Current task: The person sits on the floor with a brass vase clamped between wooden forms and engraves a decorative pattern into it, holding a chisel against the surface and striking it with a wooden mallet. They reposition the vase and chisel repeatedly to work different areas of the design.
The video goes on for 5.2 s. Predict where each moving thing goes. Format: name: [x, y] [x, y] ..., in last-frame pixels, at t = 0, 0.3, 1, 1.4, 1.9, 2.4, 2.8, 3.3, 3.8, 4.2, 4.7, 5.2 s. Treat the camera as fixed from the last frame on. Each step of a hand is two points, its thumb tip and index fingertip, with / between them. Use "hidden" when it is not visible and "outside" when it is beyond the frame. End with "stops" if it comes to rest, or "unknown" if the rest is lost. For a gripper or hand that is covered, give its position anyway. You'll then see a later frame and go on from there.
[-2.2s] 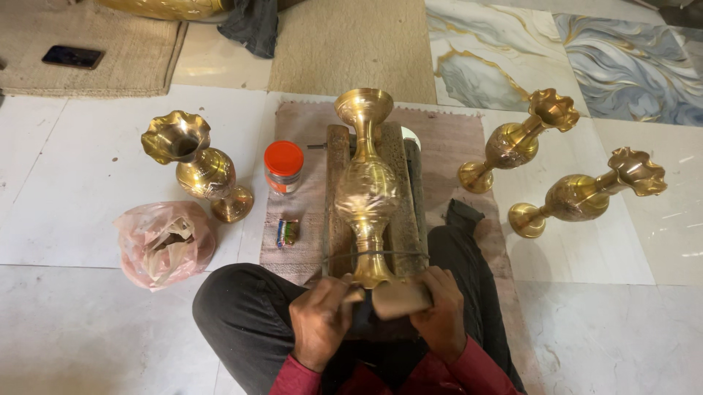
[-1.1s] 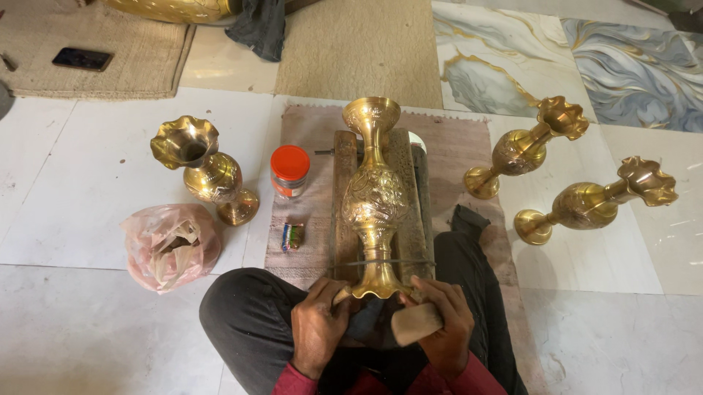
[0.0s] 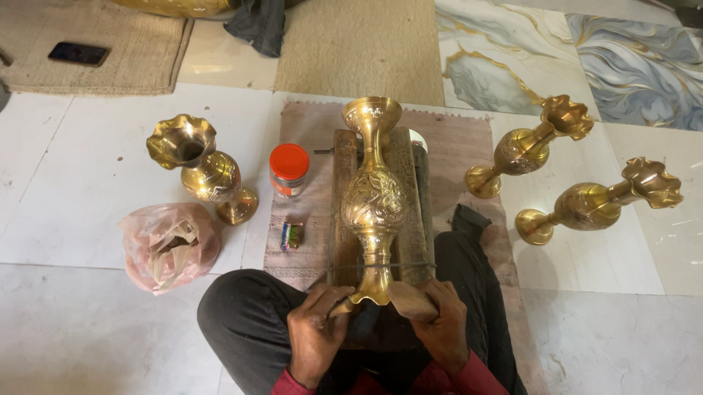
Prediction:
engraved brass vase: [373, 202] [374, 202] [377, 206] [373, 233] [372, 238] stops
wooden mallet stick: [413, 302] [432, 307] [433, 297] [429, 324] [424, 329] [444, 313] [453, 278] [468, 200] [458, 153] [439, 99] [433, 92] [430, 98]
small engraving chisel: [342, 308] [340, 303] [345, 307] [349, 340] [348, 343] [331, 292] [310, 266] [351, 163] [360, 160] [360, 154] [361, 153] [366, 153]
left hand: [345, 305]/[349, 285] [344, 306]/[344, 289] [347, 308]/[349, 294] [347, 339]/[351, 320] [360, 346]/[352, 329] [345, 288]/[340, 285] [327, 263]/[316, 263] [359, 168]/[347, 156] [371, 176]/[359, 155] [370, 170]/[353, 145] [370, 170]/[355, 142] [374, 171]/[362, 143]
right hand: [405, 307]/[414, 295] [405, 304]/[413, 292] [411, 305]/[414, 294] [413, 330]/[417, 312] [413, 336]/[418, 328] [428, 333]/[429, 301] [434, 298]/[436, 286] [458, 232]/[464, 219] [474, 188]/[470, 147] [475, 122]/[462, 81] [479, 110]/[441, 68] [482, 112]/[442, 81]

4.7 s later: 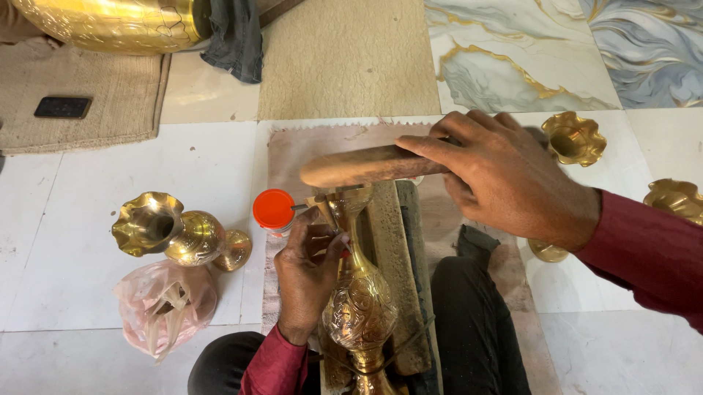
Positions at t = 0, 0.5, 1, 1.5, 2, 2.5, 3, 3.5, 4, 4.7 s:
wooden mallet stick: [395, 162] [396, 163] [403, 159] [410, 166] [449, 184] [458, 185] [427, 176] [378, 153] [357, 143] [367, 152]
small engraving chisel: [331, 219] [337, 217] [337, 218] [347, 214] [371, 209] [372, 211] [361, 208] [335, 214] [328, 217] [311, 222]
left hand: [343, 238]/[323, 208] [348, 237]/[332, 207] [347, 236]/[332, 209] [351, 235]/[344, 205] [368, 233]/[372, 199] [366, 234]/[371, 200] [360, 233]/[359, 202] [346, 234]/[331, 205] [343, 237]/[324, 211] [331, 240]/[307, 214]
right hand: [452, 176]/[399, 139] [458, 174]/[406, 147] [450, 183]/[413, 138] [470, 183]/[422, 150] [497, 214]/[467, 170] [487, 222]/[473, 170] [473, 206]/[443, 159] [445, 168]/[387, 136] [417, 160]/[359, 122] [432, 173]/[372, 134]

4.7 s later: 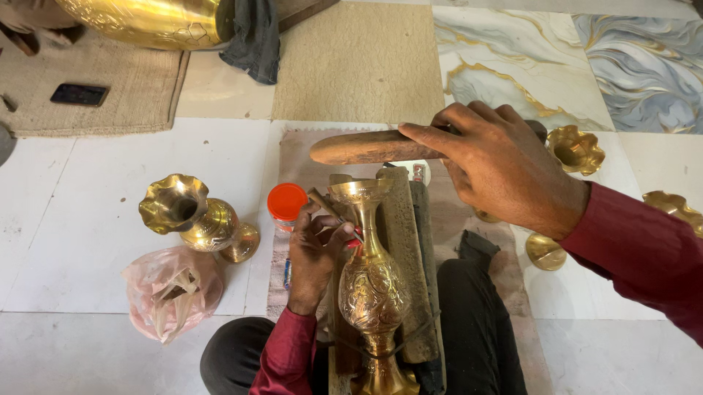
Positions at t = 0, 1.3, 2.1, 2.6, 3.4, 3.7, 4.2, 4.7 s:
wooden mallet stick: [395, 145] [413, 160] [458, 180] [441, 161] [429, 155] [419, 166] [403, 152] [369, 145]
small engraving chisel: [331, 212] [358, 205] [379, 205] [369, 203] [367, 203] [369, 206] [363, 201] [353, 201]
left hand: [349, 230]/[326, 205] [363, 226]/[357, 195] [371, 228]/[381, 196] [368, 227]/[375, 201] [368, 227]/[372, 202] [367, 228]/[374, 204] [363, 226]/[364, 194] [361, 224]/[354, 201]
right hand: [452, 167]/[403, 127] [466, 171]/[416, 143] [484, 208]/[454, 165] [483, 194]/[457, 145] [471, 185]/[443, 138] [474, 179]/[423, 152] [451, 175]/[413, 136] [423, 165]/[379, 131]

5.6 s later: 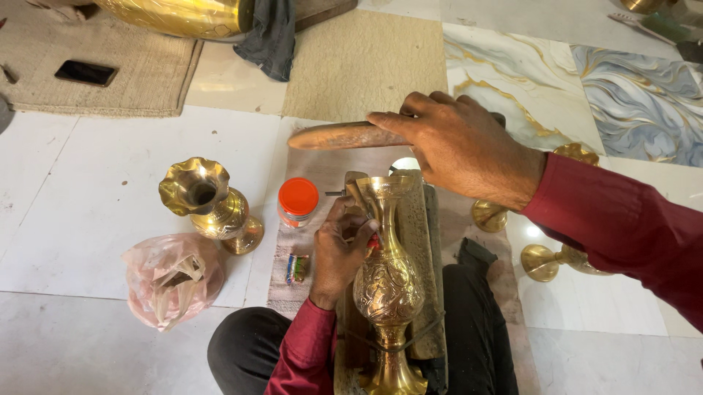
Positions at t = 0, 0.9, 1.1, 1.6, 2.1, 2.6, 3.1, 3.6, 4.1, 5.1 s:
wooden mallet stick: [373, 134] [404, 151] [451, 173] [491, 204] [474, 199] [488, 209] [505, 203] [510, 208] [486, 217] [421, 253]
small engraving chisel: [361, 204] [349, 201] [388, 204] [407, 206] [410, 208] [411, 205] [418, 210] [412, 203] [356, 196] [335, 229]
left hand: [375, 223]/[362, 202] [368, 216]/[356, 202] [389, 222]/[390, 196] [398, 225]/[413, 203] [400, 228]/[411, 205] [401, 229]/[414, 201] [406, 231]/[418, 207] [405, 227]/[414, 203] [365, 215]/[359, 191] [353, 240]/[339, 222]
right hand: [418, 153]/[373, 115] [463, 182]/[414, 134] [491, 210]/[473, 159] [510, 240]/[512, 193] [509, 231]/[496, 189] [506, 245]/[505, 198] [508, 242]/[520, 197] [509, 250]/[520, 206] [495, 257]/[500, 219] [417, 293]/[411, 292]

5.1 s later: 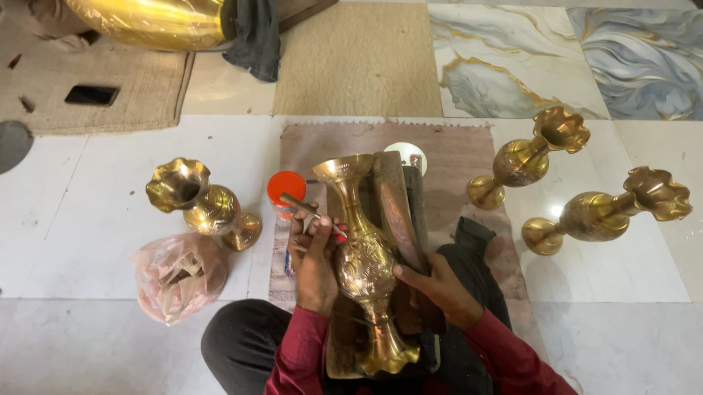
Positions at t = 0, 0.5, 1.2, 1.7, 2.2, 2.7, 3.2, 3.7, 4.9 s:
wooden mallet stick: [402, 230] [396, 235] [399, 249] [431, 230] [441, 176] [406, 144] [385, 126] [419, 143] [467, 171]
small engraving chisel: [310, 212] [300, 229] [314, 220] [312, 197] [346, 192] [341, 192] [344, 189] [356, 181] [383, 187]
left hand: [326, 221]/[314, 205] [309, 231]/[303, 224] [329, 219]/[321, 212] [331, 213]/[321, 198] [355, 210]/[344, 185] [352, 208]/[338, 182] [355, 204]/[337, 179] [360, 201]/[354, 172] [374, 206]/[384, 176]
right hand: [398, 269]/[396, 270] [389, 287]/[400, 261] [390, 290]/[391, 274] [440, 249]/[440, 240] [476, 217]/[459, 162] [459, 172]/[432, 133] [441, 152]/[407, 110] [473, 173]/[439, 130] [482, 207]/[485, 161]

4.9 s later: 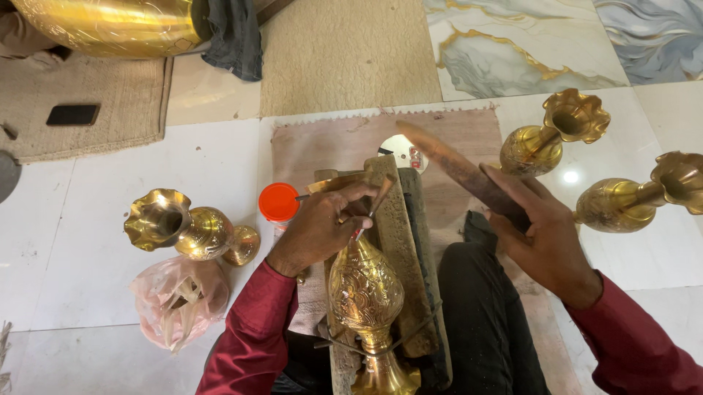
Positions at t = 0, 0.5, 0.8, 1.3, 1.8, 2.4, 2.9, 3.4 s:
wooden mallet stick: [469, 178] [436, 156] [415, 134] [372, 149] [357, 139] [344, 143] [369, 144] [435, 147]
small engraving chisel: [377, 201] [369, 192] [358, 191] [336, 199] [322, 206] [318, 207] [332, 200] [356, 196]
left hand: [368, 224]/[377, 188] [366, 217]/[367, 185] [356, 218]/[352, 188] [347, 221]/[334, 197] [340, 227]/[321, 204] [336, 224]/[311, 196] [343, 220]/[326, 190] [355, 219]/[354, 181]
right hand: [489, 217]/[488, 166] [473, 193]/[452, 143] [465, 168]/[426, 121] [440, 156]/[381, 135] [436, 147]/[370, 118] [422, 157]/[355, 126] [436, 154]/[372, 129] [474, 183]/[451, 131]

